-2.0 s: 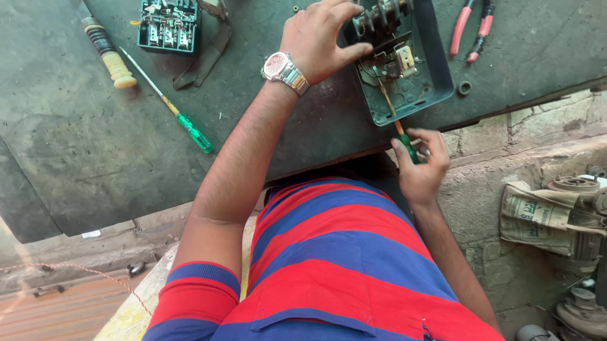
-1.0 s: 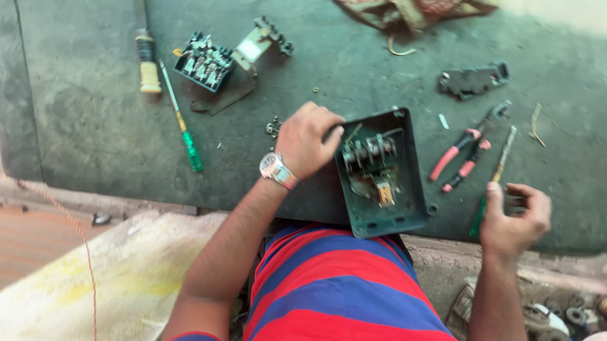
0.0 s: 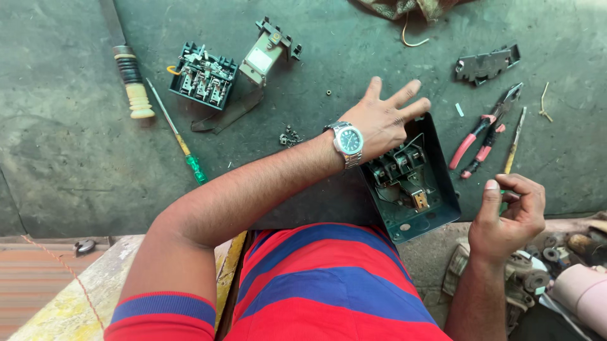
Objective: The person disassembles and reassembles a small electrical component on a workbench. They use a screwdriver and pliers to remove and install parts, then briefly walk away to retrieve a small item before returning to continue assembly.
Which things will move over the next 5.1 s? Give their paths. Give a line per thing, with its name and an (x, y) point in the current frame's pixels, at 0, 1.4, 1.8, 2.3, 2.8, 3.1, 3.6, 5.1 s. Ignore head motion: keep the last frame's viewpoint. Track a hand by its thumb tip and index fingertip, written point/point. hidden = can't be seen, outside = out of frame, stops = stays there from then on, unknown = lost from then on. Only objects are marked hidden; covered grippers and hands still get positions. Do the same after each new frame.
black four-pole terminal block: (398, 163) (398, 163) (398, 163) (403, 168) (416, 185) (452, 207) (526, 289) (351, 220)
dark metal enclosure box: (410, 180) (410, 180) (404, 178) (414, 182) (405, 180) (410, 182) (417, 187) (429, 209)
small wooden stick: hidden (383, 62) (386, 47) stops
left hand: (393, 140)/(385, 140) (363, 79)/(372, 65) (366, 162)/(375, 152) (371, 160)/(366, 161) (369, 156)/(367, 155) (372, 153)/(370, 154) (372, 159)/(376, 150) (296, 188)/(374, 191)
right hand: (494, 185)/(501, 185) (451, 162)/(455, 156) (379, 191)/(403, 146) (377, 187)/(400, 155) (432, 210)/(466, 172) (490, 231)/(498, 178) outside/(602, 270) (404, 242)/(372, 192)

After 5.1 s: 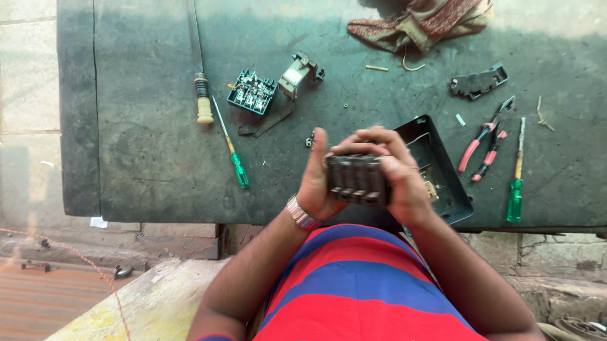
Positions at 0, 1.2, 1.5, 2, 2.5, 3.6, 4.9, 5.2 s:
green-handled flat screwdriver: (518, 172) (582, 207) (572, 240) (459, 271) (437, 281) (432, 271) (553, 194) outside
black four-pole terminal block: (358, 179) (328, 169) (344, 183) (345, 189) (344, 191) (347, 177) (357, 172) (338, 169)
left hand: (315, 133)/(372, 141) (277, 134)/(345, 123) (295, 139)/(367, 130) (280, 144)/(380, 141) (286, 165)/(381, 136) (297, 142)/(370, 100) (312, 109)/(400, 117) (303, 111)/(380, 119)
right hand: (392, 162)/(369, 135) (605, 207)/(581, 179) (557, 241)/(530, 219) (476, 304)/(483, 283) (426, 293)/(449, 286) (424, 289)/(436, 290) (583, 201)/(570, 194) outside

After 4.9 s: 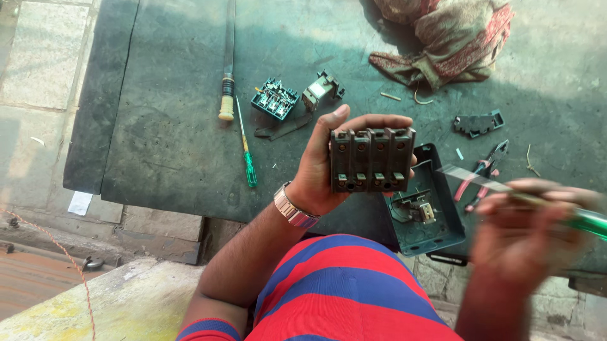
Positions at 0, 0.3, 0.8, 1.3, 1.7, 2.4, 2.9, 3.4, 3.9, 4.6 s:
green-handled flat screwdriver: (526, 198) outside (578, 215) (458, 256) (500, 214) (494, 265) (556, 258) (537, 234) (510, 188) (409, 252)
black four-pole terminal block: (371, 160) (351, 161) (377, 171) (388, 172) (383, 171) (383, 162) (321, 176) (332, 179) (348, 169) (363, 158)
left hand: (338, 105)/(407, 120) (329, 108)/(389, 125) (344, 114)/(409, 134) (358, 123)/(412, 137) (358, 125)/(408, 137) (348, 114)/(406, 127) (300, 139)/(342, 151) (310, 146)/(350, 159) (323, 129)/(369, 141) (327, 118)/(380, 123)
right hand: (550, 201)/(540, 198) outside (593, 230)/(581, 227) (460, 282)/(469, 258) (532, 223)/(501, 223) (485, 219)/(476, 232) (570, 270)/(578, 277) (567, 245)/(567, 256) (494, 196)/(484, 196) (392, 246)/(408, 234)

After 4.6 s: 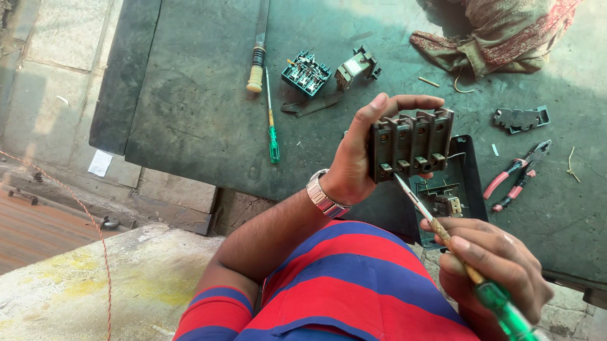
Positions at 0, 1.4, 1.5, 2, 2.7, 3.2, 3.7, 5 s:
green-handled flat screwdriver: (457, 254) (430, 259) (479, 244) (524, 283) outside (419, 98) (409, 83) (409, 83)
black four-pole terminal block: (411, 144) (405, 136) (405, 142) (412, 134) (460, 217) (354, 127) (348, 142) (391, 145)
small wooden stick: (429, 81) (429, 81) (429, 81) (429, 81) (429, 81) (429, 81) (429, 81) (422, 168)
left hand: (377, 94)/(435, 105) (375, 91)/(430, 99) (384, 96)/(435, 106) (386, 76)/(452, 95) (393, 126)/(502, 146) (315, 86)/(375, 83) (316, 100)/(368, 100) (357, 97)/(417, 94)
right hand: (437, 245)/(460, 234) (424, 242)/(430, 239) (454, 231)/(460, 221) (491, 257)/(501, 245) (586, 193)/(588, 180) (429, 100)/(412, 92) (437, 72)/(434, 66) (442, 167)/(442, 166)

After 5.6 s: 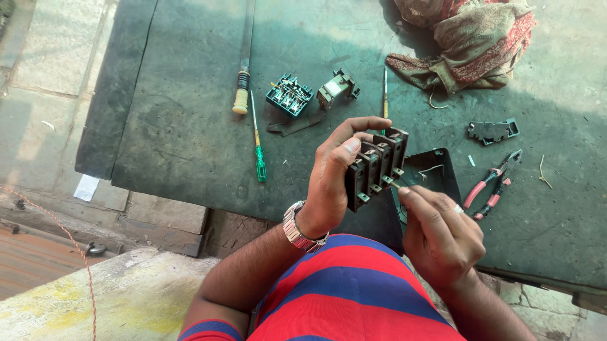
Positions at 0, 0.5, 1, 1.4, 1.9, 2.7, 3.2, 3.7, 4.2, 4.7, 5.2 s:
black four-pole terminal block: (376, 168) (375, 170) (379, 173) (368, 169) (372, 168) (384, 173) (385, 174) (384, 175) (364, 167) (403, 203) (379, 170)
small wooden stick: (396, 186) (397, 183) (395, 189) (396, 203) (375, 202) (383, 210) (383, 207) (386, 206) (435, 200) (450, 204) (446, 206)
left hand: (352, 140)/(386, 123) (350, 146)/(381, 124) (357, 149)/(383, 128) (342, 142)/(376, 127) (349, 147)/(373, 125) (361, 159)/(382, 133) (363, 158)/(383, 132) (365, 161)/(383, 133) (335, 131)/(374, 119) (360, 146)/(420, 135) (344, 115)/(399, 123)
right hand: (415, 186)/(408, 185) (416, 188)/(408, 186) (412, 190)/(405, 190) (412, 207)/(411, 206) (389, 206)/(386, 202) (398, 211)/(388, 210) (400, 208)/(391, 205) (401, 210)/(395, 207) (448, 207)/(447, 206) (462, 216)/(462, 212) (456, 216)/(458, 214)

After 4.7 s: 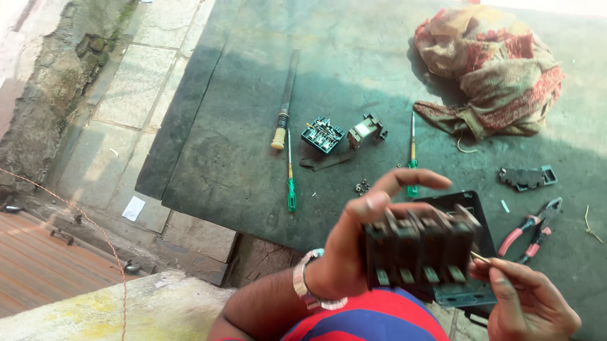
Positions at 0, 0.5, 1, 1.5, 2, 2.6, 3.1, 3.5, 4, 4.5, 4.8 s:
black four-pole terminal block: (419, 249) (401, 217) (391, 211) (391, 205) (385, 203) (386, 205) (360, 205) (361, 206) (366, 208) (381, 210) (382, 211)
small wooden stick: (481, 257) (476, 259) (473, 257) (473, 258) (479, 254) (436, 242) (404, 244) (384, 246) (384, 246) hidden hidden
left hand: (378, 196)/(437, 188) (369, 167)/(421, 175) (355, 159)/(409, 171) (362, 163)/(404, 160) (356, 153)/(412, 163) (356, 158)/(408, 170) (332, 170)/(375, 179) (332, 170)/(375, 177) (337, 169)/(381, 179) (350, 173)/(393, 185) (348, 175)/(393, 187)
right hand: (497, 271)/(496, 266) (490, 271)/(492, 269) (488, 267)/(488, 266) (487, 268)/(487, 266) (494, 266)/(492, 264) (451, 262)/(445, 251) (390, 245)/(388, 238) (387, 222)/(387, 212) (393, 227)/(397, 217) (400, 236)/(399, 234) (412, 239)/(406, 235)

